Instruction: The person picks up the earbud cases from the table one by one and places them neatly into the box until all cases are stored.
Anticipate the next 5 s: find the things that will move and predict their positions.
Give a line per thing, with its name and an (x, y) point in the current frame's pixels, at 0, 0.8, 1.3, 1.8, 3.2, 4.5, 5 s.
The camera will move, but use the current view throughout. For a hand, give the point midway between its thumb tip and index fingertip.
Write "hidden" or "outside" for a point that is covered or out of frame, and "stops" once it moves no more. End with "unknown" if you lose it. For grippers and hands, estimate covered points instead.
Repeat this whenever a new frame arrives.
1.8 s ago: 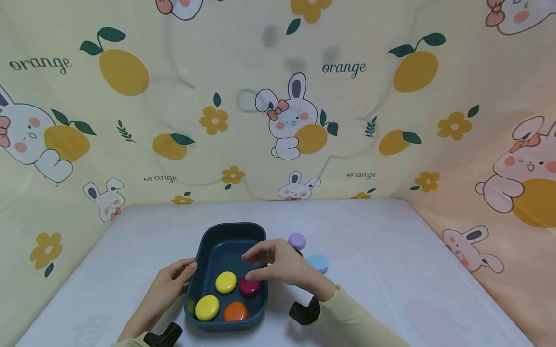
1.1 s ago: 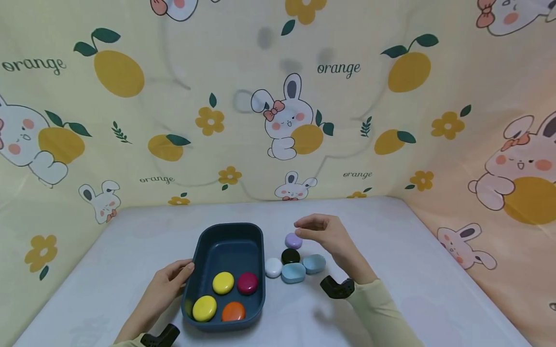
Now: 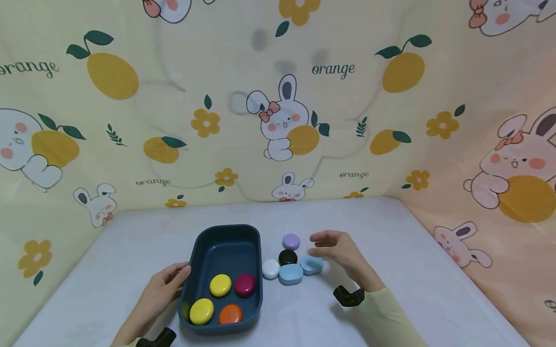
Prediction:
light blue oval earbud case: (311, 264) (311, 264) (310, 261) (314, 254) (313, 252) (269, 258) (236, 276)
right hand: (316, 245) (312, 261) (312, 261) (316, 251) (315, 250) (270, 257) (235, 278)

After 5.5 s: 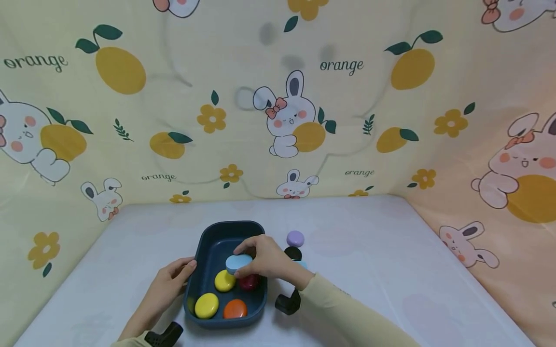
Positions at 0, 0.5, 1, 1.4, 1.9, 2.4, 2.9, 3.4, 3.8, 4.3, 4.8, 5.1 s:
right hand: (239, 265) (241, 259) (241, 257) (241, 257) (244, 255) (262, 235) (293, 234) (297, 248) (305, 256) (302, 265) (303, 268) (302, 271)

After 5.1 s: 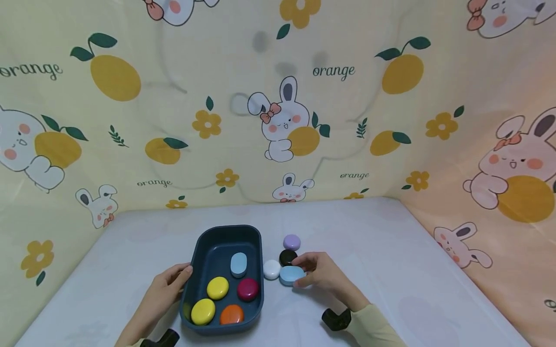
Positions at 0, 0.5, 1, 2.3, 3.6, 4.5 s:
light blue oval earbud case: (292, 275) (292, 275) (292, 275) (294, 261) (227, 255) (210, 263)
right hand: (298, 274) (297, 274) (297, 274) (298, 262) (233, 256) (220, 257)

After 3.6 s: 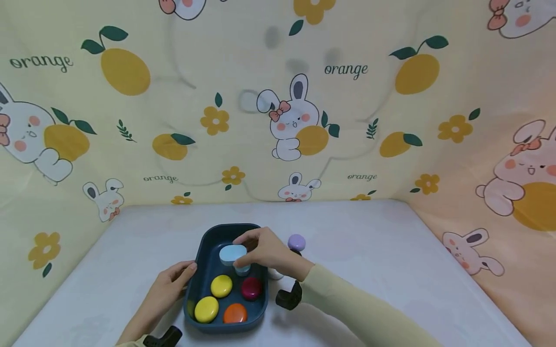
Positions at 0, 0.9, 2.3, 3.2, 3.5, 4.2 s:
light blue oval earbud case: (233, 254) (215, 262) (218, 266) stops
right hand: (238, 255) (225, 256) (292, 226) (304, 229) (302, 231) (301, 240)

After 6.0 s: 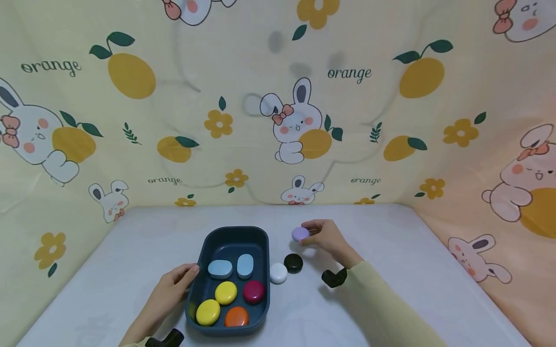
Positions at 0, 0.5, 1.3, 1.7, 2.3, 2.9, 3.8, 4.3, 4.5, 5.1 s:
lavender round earbud case: (301, 234) (269, 239) (242, 257) (240, 252) (235, 250) stops
right hand: (304, 235) (274, 239) (247, 257) (249, 248) (281, 234) (293, 250) (297, 253) (297, 260) stops

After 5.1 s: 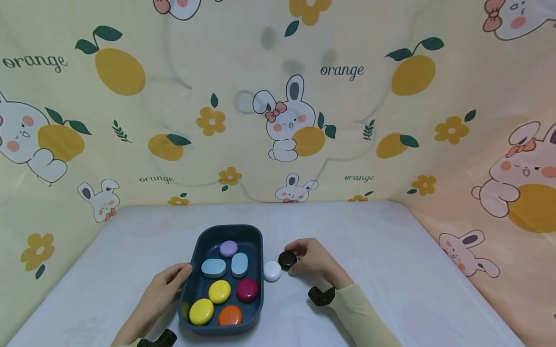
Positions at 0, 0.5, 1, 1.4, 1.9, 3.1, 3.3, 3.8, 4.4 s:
black round earbud case: (288, 260) (287, 253) (264, 241) (224, 272) (208, 282) (204, 287) stops
right hand: (292, 261) (291, 253) (269, 242) (229, 271) (216, 279) (273, 240) (272, 246) (274, 257) (274, 267)

